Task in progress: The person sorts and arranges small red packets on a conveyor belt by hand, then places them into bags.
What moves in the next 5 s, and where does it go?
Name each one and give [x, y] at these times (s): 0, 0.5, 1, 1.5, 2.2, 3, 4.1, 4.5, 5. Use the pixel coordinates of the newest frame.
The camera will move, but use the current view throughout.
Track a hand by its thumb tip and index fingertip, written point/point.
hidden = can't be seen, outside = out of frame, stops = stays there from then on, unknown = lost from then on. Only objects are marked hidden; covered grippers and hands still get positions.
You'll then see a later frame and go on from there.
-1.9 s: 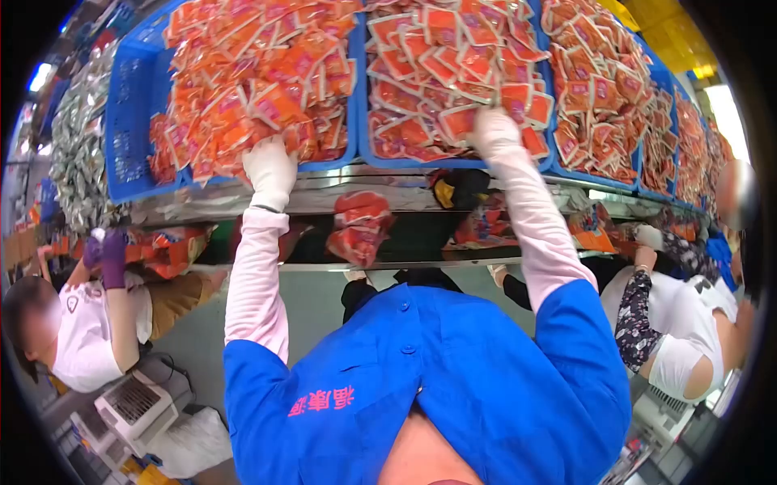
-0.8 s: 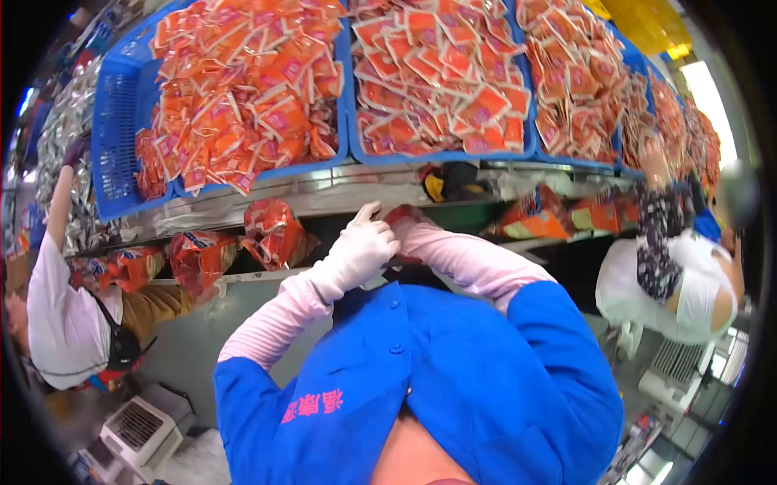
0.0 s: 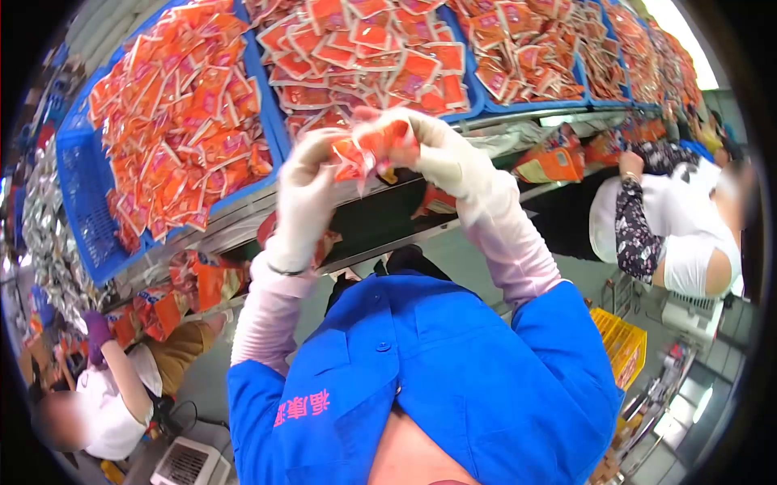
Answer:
orange snack bag: [437, 201] [416, 205] [357, 212] [316, 232] [316, 232] hidden hidden hidden hidden
orange snack bag: hidden hidden hidden [500, 158] [500, 158] [383, 221] [235, 286] [208, 291] [208, 291]
white-edged red packets: [392, 139] [430, 206] hidden hidden hidden hidden hidden hidden hidden
small orange-red packet: hidden hidden hidden [245, 166] [415, 156] hidden hidden hidden hidden
white-edged red packets: hidden hidden hidden [317, 128] [513, 101] [394, 182] hidden hidden hidden
small orange-red packet: hidden hidden hidden hidden hidden hidden hidden [202, 168] [355, 181]
left hand: [339, 150]/[347, 143] [407, 227]/[403, 225] [338, 245]/[339, 243] [266, 171]/[254, 164] [400, 166]/[407, 148] [377, 212]/[384, 204] [296, 288]/[300, 283] [233, 178]/[215, 170] [328, 193]/[330, 179]
right hand: [389, 151]/[366, 131] [441, 207]/[437, 195] [357, 241]/[358, 233] [347, 153]/[340, 145] [529, 125]/[512, 97] [410, 191]/[398, 174] [306, 253]/[309, 248] [387, 123]/[401, 113] [415, 78]/[401, 69]

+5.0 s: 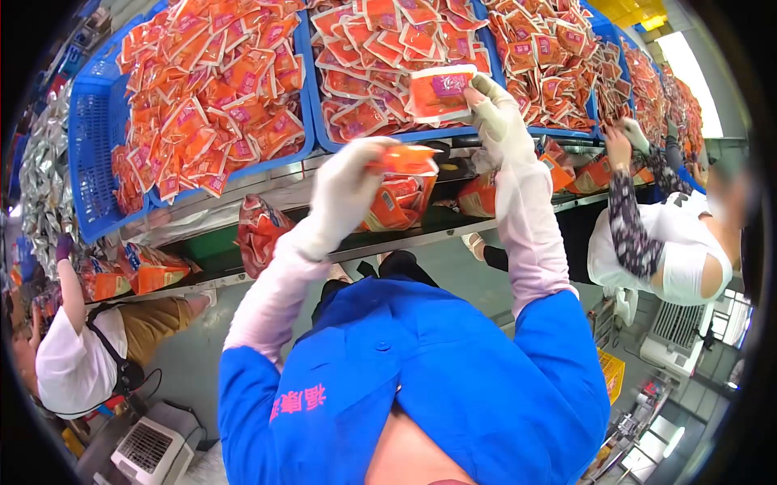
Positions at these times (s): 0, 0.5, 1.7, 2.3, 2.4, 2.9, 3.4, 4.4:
orange snack bag: [398, 201] [353, 217] [206, 219] stops
orange snack bag: hidden hidden [386, 206] [340, 210] [337, 220] [268, 214] [125, 252] [125, 252]
orange snack bag: hidden hidden hidden hidden [288, 180] [288, 180] [288, 180] [245, 221]
white-edged red packets: [442, 93] [367, 139] hidden hidden hidden hidden hidden hidden
small orange-red packet: hidden hidden [259, 135] [367, 175] [339, 203] hidden hidden hidden
white-edged red packets: hidden hidden [343, 114] [350, 139] [327, 184] hidden hidden hidden
left hand: [376, 168]/[384, 153] [344, 203]/[349, 191] [249, 146]/[243, 141] [341, 227]/[336, 189] [335, 249]/[334, 218] [283, 264]/[282, 255] [184, 143]/[186, 136] [259, 256]/[260, 250]
right hand: [466, 84]/[454, 75] [385, 132]/[373, 123] [346, 120]/[342, 115] [362, 151]/[346, 133] [346, 185]/[328, 171] [286, 257]/[297, 251] [362, 102]/[364, 101] [271, 245]/[265, 243]

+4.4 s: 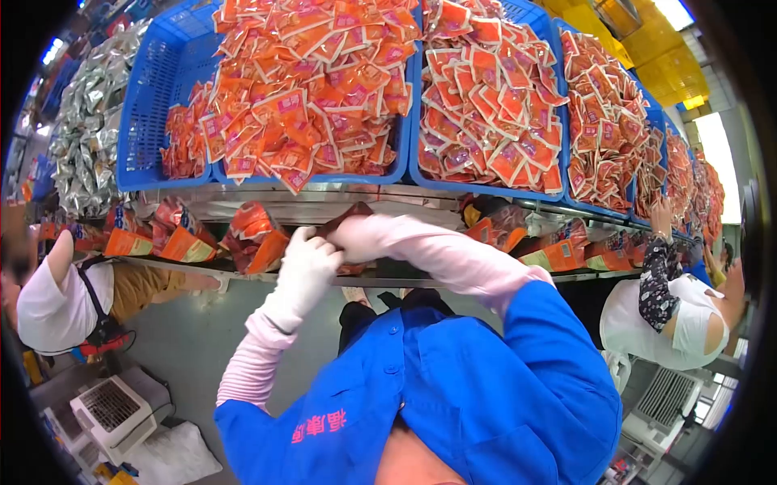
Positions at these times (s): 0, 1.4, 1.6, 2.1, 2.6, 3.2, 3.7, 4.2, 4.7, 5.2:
orange snack bag: [346, 230] [287, 227] [287, 227] [287, 227] [287, 227] [287, 227] hidden hidden hidden hidden
orange snack bag: [495, 227] [400, 238] [380, 235] [350, 242] [302, 252] [310, 236] [291, 234] [216, 232] stops
orange snack bag: hidden hidden hidden [311, 216] [311, 216] [311, 216] [311, 216] [311, 216] [311, 216] [240, 231]
white-edged red packets: hidden [430, 147] [414, 153] [341, 194] hidden hidden hidden hidden hidden hidden
small orange-red packet: hidden hidden hidden hidden hidden hidden hidden [282, 124] [259, 216] hidden
white-edged red packets: hidden hidden hidden hidden hidden hidden hidden [457, 114] [359, 126] hidden
left hand: [332, 266]/[335, 260] [400, 207]/[399, 208] [377, 201]/[381, 197] [332, 243]/[333, 231] [304, 290]/[306, 284] [268, 279]/[268, 276] [259, 267]/[260, 262] [301, 142]/[291, 123] [243, 227]/[248, 215] [221, 268]/[221, 264]
right hand: [344, 257]/[335, 253] [437, 145]/[440, 137] [419, 150]/[424, 141] [347, 202]/[335, 197] [292, 266]/[292, 265] [294, 262]/[302, 260] [269, 260]/[277, 255] [455, 151]/[461, 129] [386, 123]/[381, 110] [216, 237]/[215, 232]

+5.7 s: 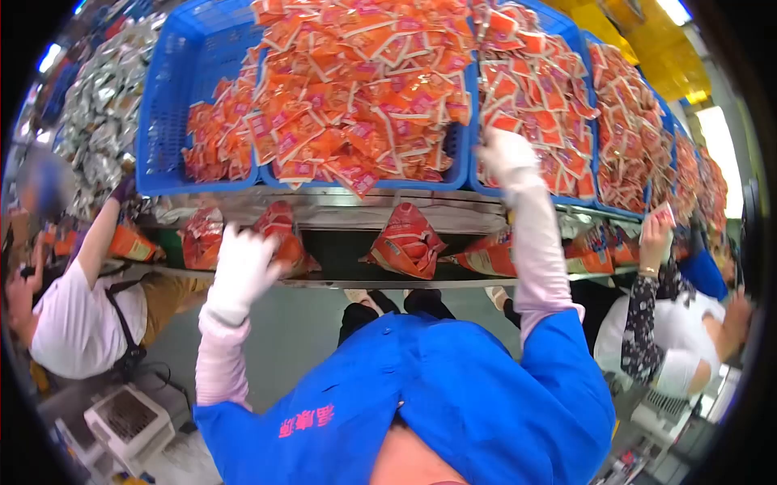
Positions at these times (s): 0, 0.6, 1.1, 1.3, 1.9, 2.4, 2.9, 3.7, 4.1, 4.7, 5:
orange snack bag: [282, 239] [222, 238] [222, 238] [222, 238] [222, 238] [222, 238] hidden hidden hidden hidden hidden
orange snack bag: [406, 242] [406, 242] [298, 275] [280, 269] [292, 247] [121, 245] stops
orange snack bag: [488, 255] [488, 255] [488, 255] [488, 255] [488, 255] [488, 255] [305, 253] [265, 248] stops
orange snack bag: hidden hidden hidden hidden hidden [502, 263] [502, 263] [502, 263] [502, 263] [502, 263] [324, 254]
white-edged red packets: [500, 126] [463, 163] [299, 253] [279, 252] hidden hidden hidden hidden hidden hidden hidden
small orange-red packet: hidden hidden hidden hidden hidden hidden hidden [347, 157] [399, 209] [340, 258] hidden
white-edged red packets: hidden hidden hidden hidden hidden hidden hidden [493, 119] [519, 120] [349, 239] [315, 270]
left hand: [279, 262]/[274, 250] [343, 240]/[351, 227] [305, 281]/[306, 278] [289, 284]/[290, 278] [294, 262]/[289, 250] [357, 145]/[362, 133] [288, 271]/[287, 266] [361, 187]/[358, 173] [377, 220]/[377, 209] [339, 269]/[338, 250] [306, 286]/[306, 281]
right hand: [472, 150]/[482, 149] [470, 162]/[464, 133] [324, 251]/[324, 247] [288, 256]/[295, 246] [386, 179]/[374, 160] [496, 134]/[493, 136] [297, 252]/[291, 248] [491, 134]/[500, 106] [519, 126]/[513, 123] [353, 248]/[344, 231] [335, 265]/[326, 268]

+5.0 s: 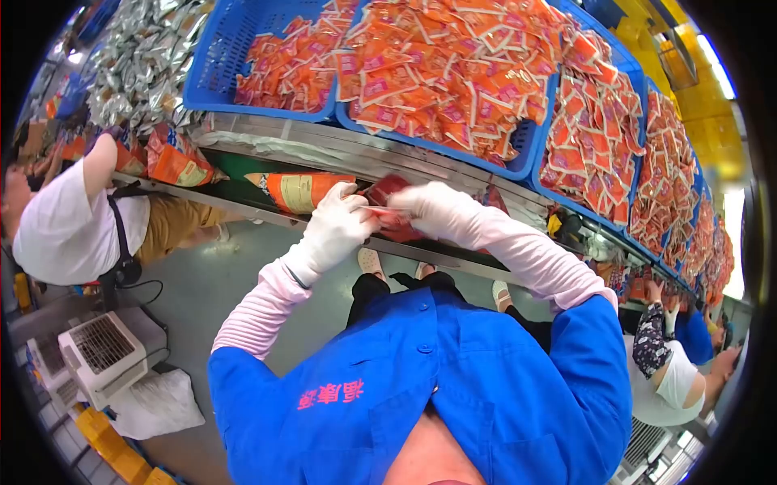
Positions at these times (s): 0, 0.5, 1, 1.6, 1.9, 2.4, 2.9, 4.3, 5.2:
orange snack bag: [301, 190] [283, 182] [284, 169] [311, 128] [311, 128] [311, 128] [311, 128] hidden hidden
orange snack bag: [391, 204] [351, 194] [338, 196] [264, 174] stops
orange snack bag: [492, 200] [492, 200] [492, 200] [492, 200] [492, 200] [355, 188] [341, 188] [135, 183] [135, 183]
orange snack bag: hidden hidden [582, 220] [582, 220] [582, 220] [582, 220] hidden [286, 235] [270, 192]
white-edged red packets: hidden hidden hidden [583, 146] [511, 136] [364, 136] hidden hidden hidden
left hand: [370, 231]/[371, 225] [294, 199]/[291, 181] [264, 173]/[261, 166] [393, 104]/[392, 84] [419, 103]/[418, 95] [343, 207]/[343, 205] [344, 232]/[341, 231] [281, 224]/[276, 208] [271, 235]/[268, 226]
right hand: [409, 215]/[398, 217] [358, 225]/[364, 213] [332, 217]/[330, 213] [571, 154]/[576, 152] [528, 143]/[520, 126] [382, 138]/[393, 132] [343, 197]/[345, 196] [310, 189]/[298, 184] [287, 210]/[277, 200]

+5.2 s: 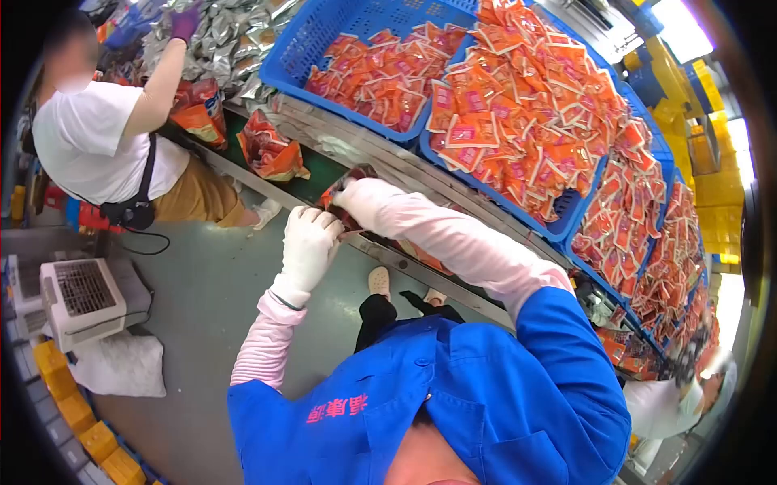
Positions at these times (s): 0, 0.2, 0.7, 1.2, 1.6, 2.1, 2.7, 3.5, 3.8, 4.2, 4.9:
orange snack bag: [347, 196] [341, 191] [296, 163] [296, 163] [264, 165] [250, 160] [222, 113] [222, 113] [222, 113] hidden hidden
orange snack bag: [425, 255] [425, 255] [406, 212] [397, 227] [326, 216] [326, 216] [381, 190] [368, 206] [342, 194] [392, 186] [392, 186]
orange snack bag: hidden hidden hidden hidden hidden hidden hidden [532, 271] [532, 271] [532, 271] [489, 253]
white-edged red packets: hidden hidden hidden hidden hidden hidden hidden hidden hidden [605, 224] [621, 207]
left hand: [336, 239]/[336, 229] [321, 229]/[320, 218] [388, 238]/[393, 233] [387, 254]/[389, 246] [237, 159]/[235, 164] [222, 153]/[221, 159] [364, 210]/[362, 205] [351, 208]/[350, 211] [305, 183]/[305, 188] [471, 147]/[469, 130] [471, 253]/[477, 245]
right hand: [350, 217]/[340, 204] [397, 154]/[373, 133] [446, 164]/[435, 144] [389, 247]/[390, 243] [259, 160]/[256, 158] [233, 139]/[234, 138] [408, 187]/[402, 172] [348, 227]/[352, 222] [365, 235]/[356, 231] [598, 229]/[606, 215] [615, 212]/[615, 210]

